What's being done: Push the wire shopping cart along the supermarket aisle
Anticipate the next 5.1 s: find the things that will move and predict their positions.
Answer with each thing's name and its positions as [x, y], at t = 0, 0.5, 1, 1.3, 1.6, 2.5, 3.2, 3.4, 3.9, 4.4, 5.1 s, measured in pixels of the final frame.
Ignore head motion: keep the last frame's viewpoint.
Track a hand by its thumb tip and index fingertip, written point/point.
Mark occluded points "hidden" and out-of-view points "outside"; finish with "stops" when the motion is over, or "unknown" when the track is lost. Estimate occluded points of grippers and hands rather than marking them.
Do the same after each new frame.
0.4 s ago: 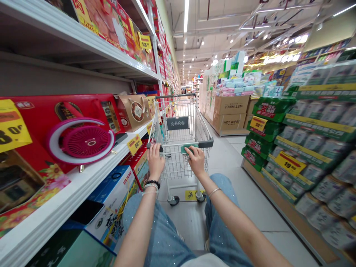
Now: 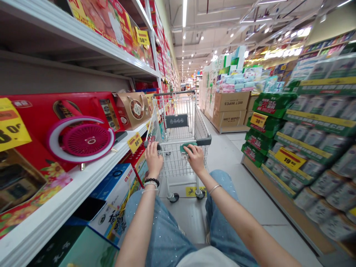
small green scouring pad: [185, 149] [183, 150] [187, 149] [191, 148] [191, 148] [197, 156] [195, 158] [193, 154] [190, 153] [193, 155] [193, 155]
left hand: [157, 155]/[158, 143] [156, 156]/[156, 142] [174, 159]/[175, 147] [181, 159]/[182, 148] [178, 160]/[181, 149] [179, 160]/[182, 149] [181, 161]/[182, 149] [182, 161]/[183, 149] [183, 161]/[184, 149] [184, 161]/[188, 148] [179, 168]/[184, 157]
right hand: [191, 154]/[183, 148] [191, 156]/[182, 149] [193, 156]/[185, 150] [196, 156]/[189, 147] [196, 155]/[190, 146] [202, 162]/[195, 156] [200, 163]/[193, 157] [200, 160]/[193, 153] [196, 160]/[189, 154] [199, 161]/[191, 155] [200, 161]/[192, 154]

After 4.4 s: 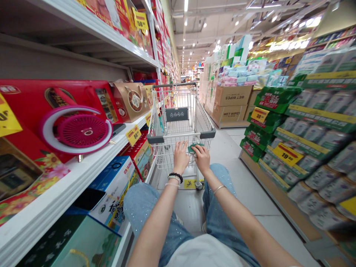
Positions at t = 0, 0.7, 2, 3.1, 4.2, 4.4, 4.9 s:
wire shopping cart: [180, 131] [181, 132] [183, 131] [187, 131] stops
small green scouring pad: [192, 149] [193, 149] [186, 152] [186, 147] [182, 154] [180, 152] [177, 152]
left hand: [183, 155]/[188, 141] [179, 161]/[183, 150] [174, 162]/[177, 153] [179, 163]/[183, 154] [171, 165]/[174, 158] [170, 164]/[173, 158] [169, 163]/[171, 157]
right hand: [198, 155]/[191, 148] [199, 155]/[191, 148] [193, 156]/[185, 151] [193, 154]/[185, 147] [188, 158]/[180, 153] [188, 159]/[179, 153] [185, 157]/[177, 152]

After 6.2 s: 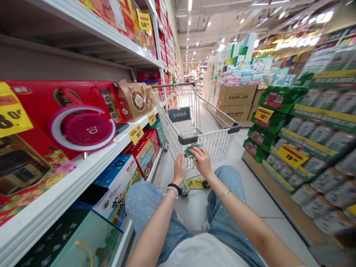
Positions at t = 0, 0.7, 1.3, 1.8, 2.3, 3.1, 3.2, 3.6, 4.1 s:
wire shopping cart: [195, 131] [195, 128] [198, 123] [194, 125] [196, 126] [197, 127] [197, 127] [196, 128] [193, 128]
small green scouring pad: [190, 151] [209, 154] [221, 136] [231, 135] [248, 135] [255, 141] [249, 142] [248, 143] [244, 143]
left hand: [181, 156]/[187, 155] [202, 156]/[206, 154] [206, 134]/[207, 125] [219, 126]/[218, 127] [240, 126]/[238, 129] [242, 130]/[248, 128] [242, 131]/[248, 127] [224, 144]/[230, 138] [214, 146]/[214, 144]
right hand: [195, 157]/[188, 151] [217, 159]/[207, 151] [227, 143]/[218, 136] [232, 141]/[225, 138] [256, 142]/[247, 134] [261, 153]/[256, 140] [255, 152]/[249, 141] [253, 153]/[247, 142] [250, 152]/[243, 141]

